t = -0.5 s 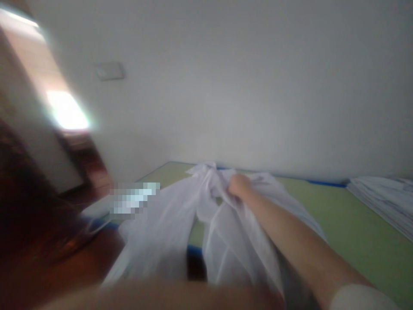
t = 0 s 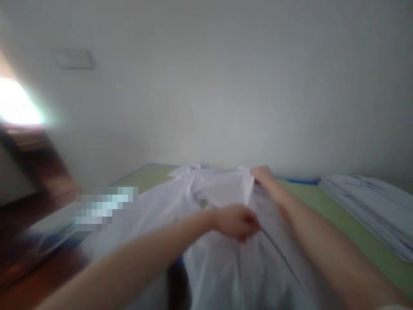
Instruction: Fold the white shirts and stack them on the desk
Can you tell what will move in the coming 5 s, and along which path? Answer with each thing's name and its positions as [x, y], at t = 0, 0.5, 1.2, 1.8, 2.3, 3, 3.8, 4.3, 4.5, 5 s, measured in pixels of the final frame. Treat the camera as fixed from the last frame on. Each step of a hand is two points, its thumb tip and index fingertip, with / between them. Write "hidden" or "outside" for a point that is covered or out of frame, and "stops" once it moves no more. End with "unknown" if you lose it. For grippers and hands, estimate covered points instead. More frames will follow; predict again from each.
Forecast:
white collared shirt: [239, 254] [252, 227] [247, 226] [247, 222] stops
right hand: [251, 174]/[252, 177] [255, 189]/[256, 189] [269, 201]/[266, 200] [259, 188]/[259, 189] [256, 186]/[257, 187] [255, 190]/[259, 190] [254, 191]/[258, 190] [259, 185]/[260, 187] [263, 183]/[266, 186] [271, 165]/[272, 168]

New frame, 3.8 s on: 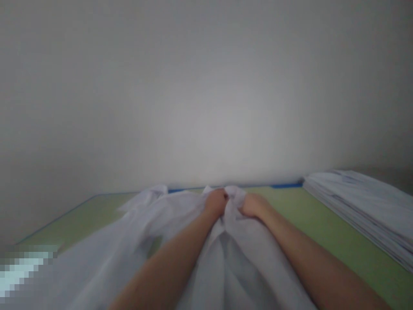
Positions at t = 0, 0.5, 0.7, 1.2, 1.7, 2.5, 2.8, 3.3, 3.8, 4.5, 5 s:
left hand: [228, 199]/[228, 199] [227, 196]/[227, 195] [224, 190]/[223, 191] [226, 191]/[227, 193] [227, 196]/[228, 197] [227, 195]/[230, 196] [227, 196]/[231, 196] [228, 196]/[232, 195] [233, 194]/[234, 194] stops
right hand: [237, 210]/[242, 206] [243, 201]/[243, 203] [247, 198]/[250, 200] [252, 175]/[254, 178] [231, 195]/[231, 198] [231, 195]/[229, 197] [231, 196]/[228, 200] [233, 195]/[231, 199] [233, 193]/[230, 193] stops

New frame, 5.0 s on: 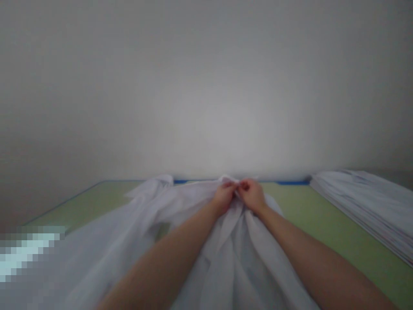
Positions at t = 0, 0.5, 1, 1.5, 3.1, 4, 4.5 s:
right hand: [238, 188]/[238, 186] [239, 189]/[237, 188] [241, 187]/[239, 188] [239, 184]/[239, 193] [231, 199]/[233, 203] [233, 195]/[234, 200] [235, 195]/[231, 199]

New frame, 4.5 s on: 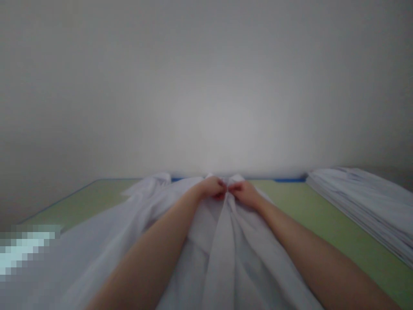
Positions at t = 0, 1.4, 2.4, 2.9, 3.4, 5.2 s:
white collared shirt: [229, 248] [230, 249] [230, 249] [230, 249] [232, 248] [236, 257]
right hand: [232, 192]/[228, 197] [230, 191]/[231, 194] [234, 190]/[234, 192] [232, 188]/[235, 191] unknown

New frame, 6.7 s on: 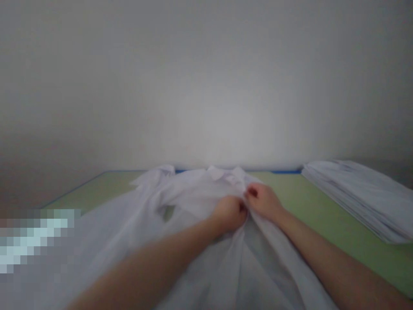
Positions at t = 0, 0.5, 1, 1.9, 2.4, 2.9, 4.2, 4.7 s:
left hand: [245, 211]/[244, 215] [250, 213]/[248, 214] [238, 206]/[237, 212] [239, 203]/[237, 210] [238, 201]/[237, 208] [242, 198]/[240, 202] [239, 201]/[239, 206] [240, 202]/[240, 206]
right hand: [247, 195]/[248, 198] [249, 191]/[249, 194] [245, 204]/[244, 205] [241, 205]/[244, 208] [240, 203]/[245, 210] [245, 197]/[242, 204] [240, 203]/[241, 204] [244, 202]/[247, 207]

